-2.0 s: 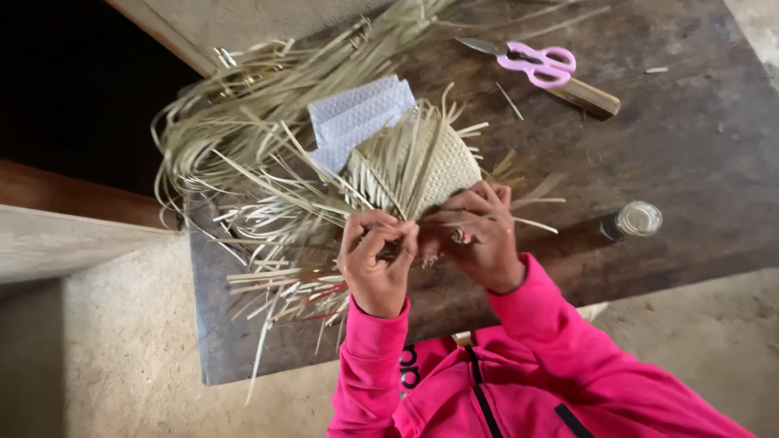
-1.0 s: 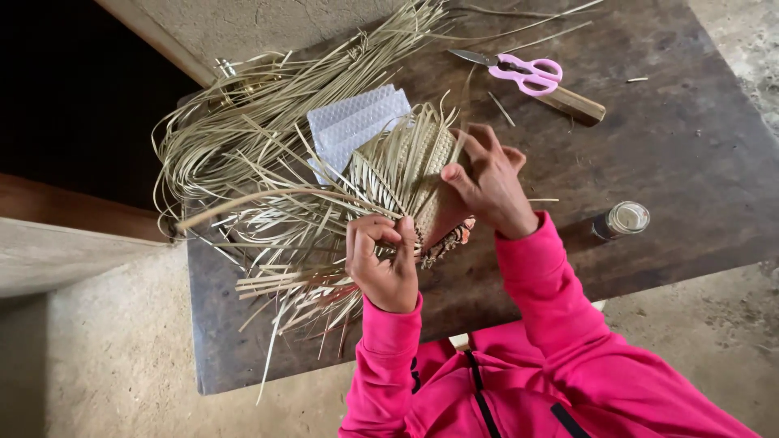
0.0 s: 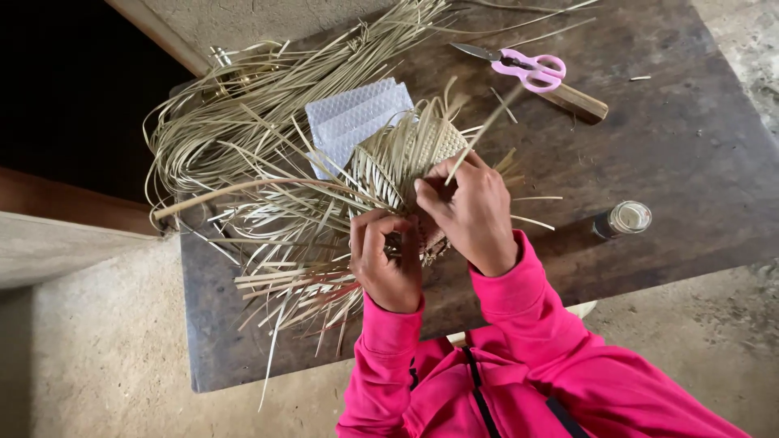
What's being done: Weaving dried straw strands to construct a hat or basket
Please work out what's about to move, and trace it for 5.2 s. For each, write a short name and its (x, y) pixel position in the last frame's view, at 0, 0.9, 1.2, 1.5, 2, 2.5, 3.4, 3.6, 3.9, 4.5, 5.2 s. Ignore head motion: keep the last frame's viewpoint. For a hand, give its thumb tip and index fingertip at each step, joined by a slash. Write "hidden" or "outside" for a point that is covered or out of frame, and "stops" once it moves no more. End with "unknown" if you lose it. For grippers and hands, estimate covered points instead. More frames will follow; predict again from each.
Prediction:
partly woven straw basket: (411, 183) (422, 186) (425, 179) (423, 175) (420, 175) (422, 167) (432, 162) (428, 163) (428, 164) (431, 170) (425, 170)
left hand: (404, 213)/(405, 228) (401, 217)/(412, 218) (413, 212)/(412, 219) (418, 215)/(419, 212) (407, 210)/(403, 223) (406, 207)/(400, 226) (420, 208)/(431, 213) (420, 208)/(426, 219) (411, 210)/(424, 221) (421, 210)/(415, 228) (421, 210)/(415, 217)
right hand: (416, 180)/(436, 187) (433, 208)/(426, 220) (429, 197)/(425, 198) (428, 225)/(435, 209) (435, 197)/(442, 199) (438, 187)/(448, 190) (453, 217)/(449, 216) (453, 195)/(448, 181) (445, 211)/(438, 207) (431, 179)/(418, 200) (426, 206)/(431, 199)

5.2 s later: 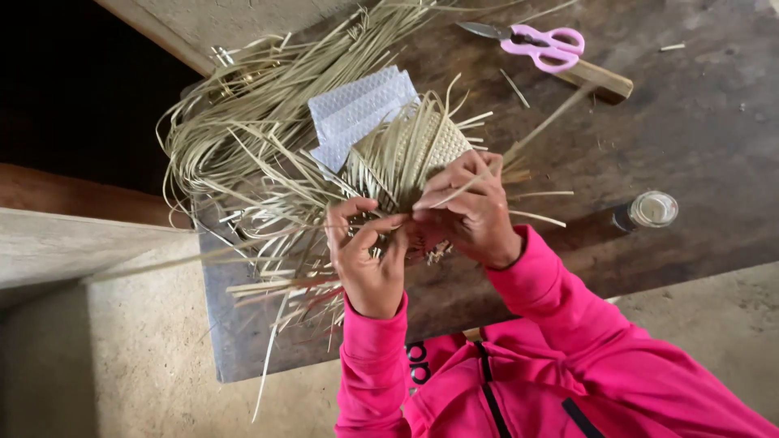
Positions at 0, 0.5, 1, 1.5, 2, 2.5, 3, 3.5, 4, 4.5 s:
partly woven straw basket: (410, 178) (407, 177) (409, 173) (412, 170) (410, 175) (409, 171) (405, 165) (399, 166) (399, 177) (403, 174)
left hand: (408, 218)/(403, 225) (387, 206)/(379, 211) (406, 224)/(393, 229) (407, 219)/(395, 225) (408, 222)/(398, 233) (389, 224)/(390, 234) (426, 237)/(386, 223) (407, 224)/(360, 225) (431, 238)/(362, 224) (423, 241)/(374, 230)
right hand: (411, 216)/(416, 208) (414, 198)/(438, 208) (416, 197)/(434, 201) (419, 197)/(435, 202) (417, 197)/(433, 201) (418, 194)/(434, 201) (417, 190)/(433, 195) stops

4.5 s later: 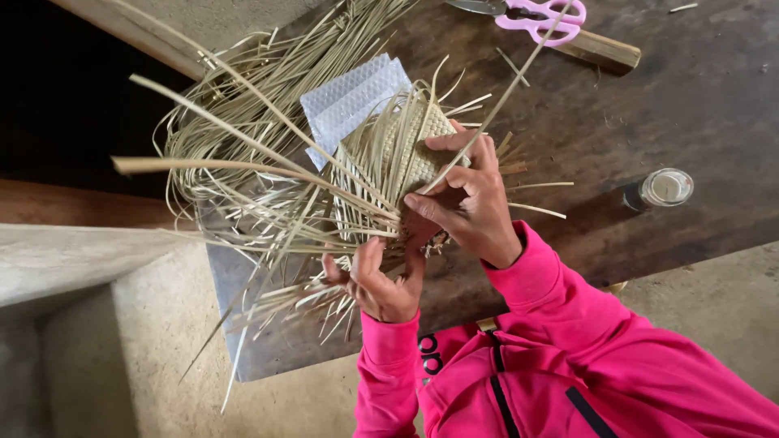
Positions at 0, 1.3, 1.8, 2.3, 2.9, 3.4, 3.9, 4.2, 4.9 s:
partly woven straw basket: (396, 179) (386, 190) (388, 189) (395, 190) (394, 191) (393, 196) (388, 195) (390, 186) (391, 185)
left hand: (422, 246)/(369, 238) (375, 217)/(381, 222) (377, 210)/(389, 217) (397, 209)/(390, 211) (387, 207)/(386, 221) (377, 214)/(355, 235) (380, 209)/(378, 207) (378, 208)/(380, 206) (376, 210)/(387, 209)
right hand: (407, 198)/(428, 198) (398, 183)/(398, 163) (415, 194)/(403, 206) (381, 213)/(385, 217) (398, 201)/(409, 207) (379, 194)/(403, 168) (392, 200)/(397, 198) (386, 211)/(391, 206) (411, 191)/(400, 202)

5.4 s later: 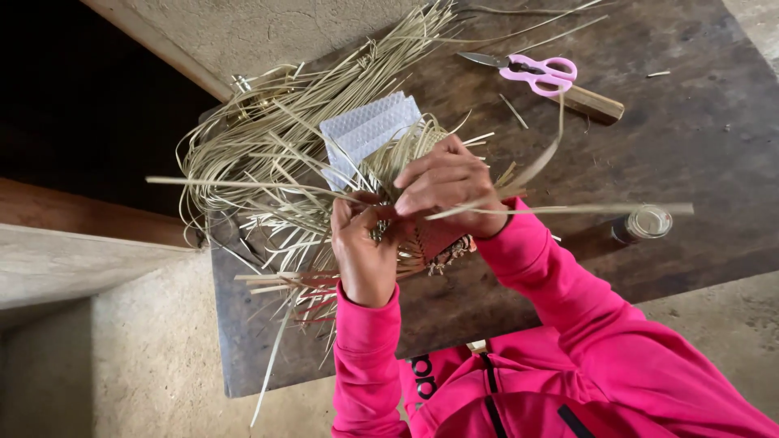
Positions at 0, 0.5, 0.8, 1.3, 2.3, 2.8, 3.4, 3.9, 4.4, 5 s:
left hand: (413, 217)/(399, 218) (408, 215)/(402, 224) (402, 212)/(400, 219) (397, 210)/(377, 222) (399, 216)/(399, 218) (395, 219)/(397, 205) (397, 218)/(409, 202) (391, 216)/(408, 207) (412, 214)/(403, 207) (407, 213)/(404, 211)
right hand: (427, 213)/(401, 214) (425, 205)/(431, 211) (420, 201)/(433, 210) (420, 185)/(443, 148) (411, 131)/(443, 157) (417, 205)/(428, 203) (428, 204)/(417, 205) (420, 211)/(420, 211) (398, 214)/(405, 204) (421, 203)/(424, 204)

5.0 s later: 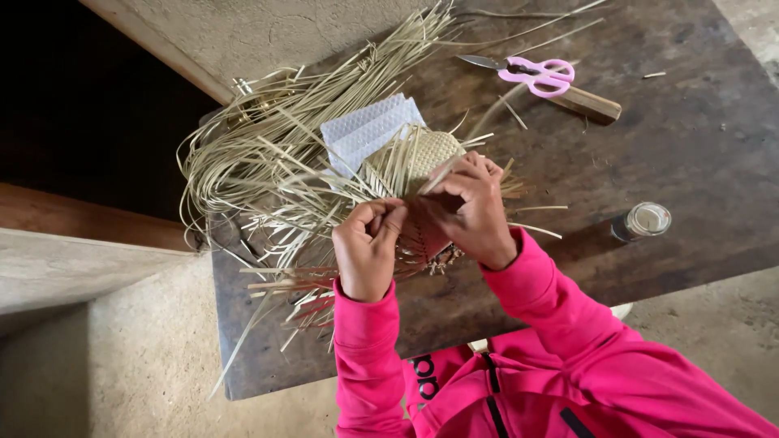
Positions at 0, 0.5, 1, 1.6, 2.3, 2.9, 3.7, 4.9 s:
left hand: (405, 208)/(403, 206) (396, 202)/(387, 216) (396, 202)/(392, 213) (392, 198)/(399, 195) (402, 199)/(393, 209) (394, 189)/(392, 199) (391, 197)/(384, 209) (397, 198)/(400, 197)
right hand: (419, 198)/(422, 198) (428, 191)/(435, 191) (411, 166)/(426, 171) (423, 180)/(416, 187) (399, 182)/(399, 178) (415, 183)/(431, 189) (395, 163)/(416, 170) (414, 176)/(409, 178)

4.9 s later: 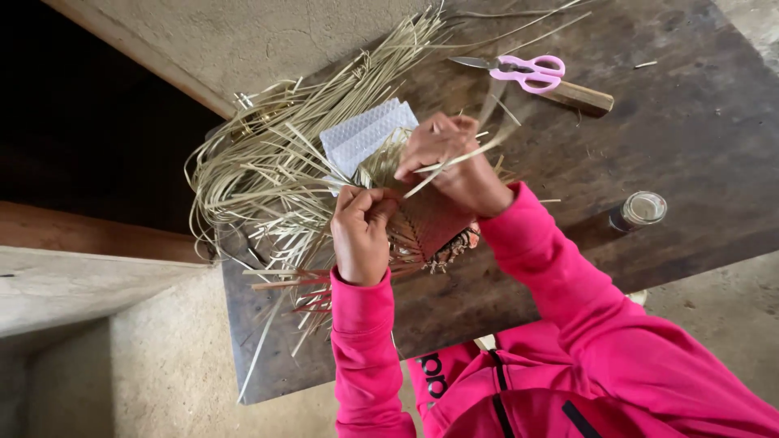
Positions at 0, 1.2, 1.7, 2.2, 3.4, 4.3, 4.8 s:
partly woven straw basket: (419, 198) (414, 191) (415, 193) (415, 189) (416, 181) (410, 181) (416, 187)
left hand: (391, 199)/(393, 198) (385, 192)/(381, 201) (373, 215)/(376, 227) (383, 188)/(385, 205) (377, 202)/(378, 208) (412, 218)/(356, 215) (397, 190)/(341, 182)
right hand: (403, 177)/(399, 180) (409, 185)/(415, 188) (405, 183)/(414, 179) (412, 182)/(415, 181) (405, 176)/(414, 176) stops

